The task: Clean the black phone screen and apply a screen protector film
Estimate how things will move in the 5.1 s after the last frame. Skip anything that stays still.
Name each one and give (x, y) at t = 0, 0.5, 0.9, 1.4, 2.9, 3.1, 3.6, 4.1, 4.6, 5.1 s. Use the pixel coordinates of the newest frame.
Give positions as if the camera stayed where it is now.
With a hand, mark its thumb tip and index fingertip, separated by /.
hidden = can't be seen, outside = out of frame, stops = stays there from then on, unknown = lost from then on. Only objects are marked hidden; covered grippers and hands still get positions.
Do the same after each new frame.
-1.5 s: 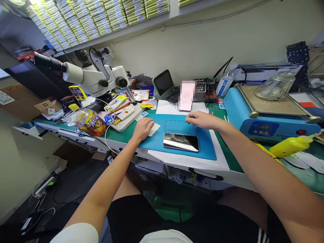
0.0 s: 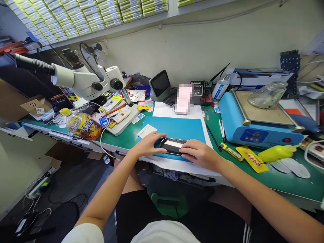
right hand: (183, 154)/(179, 152) (189, 155)/(187, 135) (189, 153)/(186, 138) stops

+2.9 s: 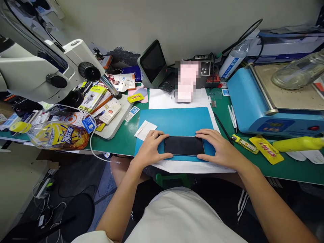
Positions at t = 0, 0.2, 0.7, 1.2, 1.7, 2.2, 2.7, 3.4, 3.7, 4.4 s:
clear screen protector film: (184, 145) (184, 145) (184, 146) (184, 146) (184, 146) (184, 145) (184, 145) (183, 145) (184, 145) (181, 134)
black smartphone: (184, 146) (184, 146) (184, 146) (184, 146) (184, 146) (184, 146) (184, 146) (184, 146) (184, 146) (181, 134)
left hand: (172, 154)/(171, 135) (172, 154)/(171, 136) (172, 153)/(171, 136) (172, 153)/(171, 136) (172, 153)/(171, 136) (172, 153)/(171, 136) (171, 153)/(171, 136) (172, 153)/(172, 136) (173, 155)/(172, 135) (171, 143)/(169, 127)
right hand: (197, 153)/(193, 136) (197, 154)/(193, 136) (197, 154)/(193, 136) (197, 154)/(193, 137) (197, 154)/(193, 137) (197, 154)/(193, 136) (196, 155)/(193, 136) (196, 155)/(193, 135) (195, 155)/(192, 136) (191, 143)/(189, 127)

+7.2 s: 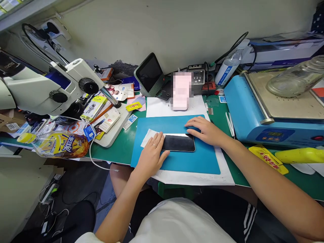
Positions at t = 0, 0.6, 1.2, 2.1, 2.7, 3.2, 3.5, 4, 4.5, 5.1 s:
white cleaning wipe: (150, 138) (152, 139) (155, 139) (158, 145) (161, 150) (159, 154) (161, 145) (165, 140) (174, 136) (178, 140)
left hand: (169, 150)/(166, 135) (177, 151)/(170, 134) (181, 151)/(171, 132) unknown

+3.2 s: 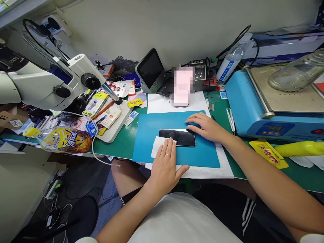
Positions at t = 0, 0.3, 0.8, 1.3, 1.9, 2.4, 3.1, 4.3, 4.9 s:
white cleaning wipe: (160, 146) (163, 138) (166, 133) (173, 129) (176, 134) (180, 133) (182, 132) (180, 132) (181, 137)
left hand: (188, 164)/(176, 141) (191, 153)/(178, 133) (193, 145)/(183, 127) (173, 128)/(173, 129) (181, 133)/(179, 137) (181, 133)/(180, 136) (182, 133)/(180, 137) (185, 134)/(184, 136) (186, 139)/(184, 141)

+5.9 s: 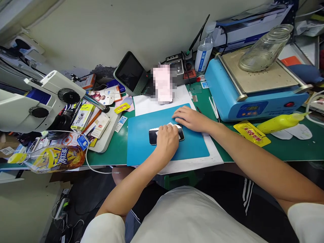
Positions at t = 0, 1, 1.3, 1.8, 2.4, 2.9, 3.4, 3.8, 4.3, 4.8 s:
white cleaning wipe: (171, 127) (171, 127) (171, 124) (171, 125) (169, 126) (172, 121) (167, 123) (164, 135) (152, 133) (156, 130)
left hand: (171, 131)/(173, 134) (172, 132)/(173, 134) (173, 130)/(174, 131) (173, 130)/(175, 132) (171, 130)/(172, 132) (174, 126)/(175, 128) (170, 127)/(172, 129) (162, 135)/(163, 136) (154, 137)/(156, 140) (158, 132)/(158, 136)
right hand: (175, 120)/(172, 120) (175, 120)/(171, 121) (175, 120)/(171, 121) (176, 118)/(171, 120) (176, 118)/(170, 119) (178, 116)/(169, 112) stops

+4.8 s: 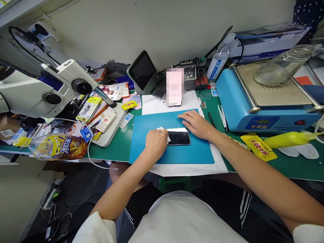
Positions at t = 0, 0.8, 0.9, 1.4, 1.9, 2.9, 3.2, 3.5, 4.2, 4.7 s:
white cleaning wipe: (162, 132) (163, 141) (163, 141) (162, 140) (162, 138) (163, 137) stops
left hand: (164, 134)/(163, 137) (169, 151)/(169, 140) (171, 152)/(169, 139) (173, 151)/(170, 137) (173, 151)/(170, 136) (173, 149)/(170, 134) (172, 149)/(170, 134) stops

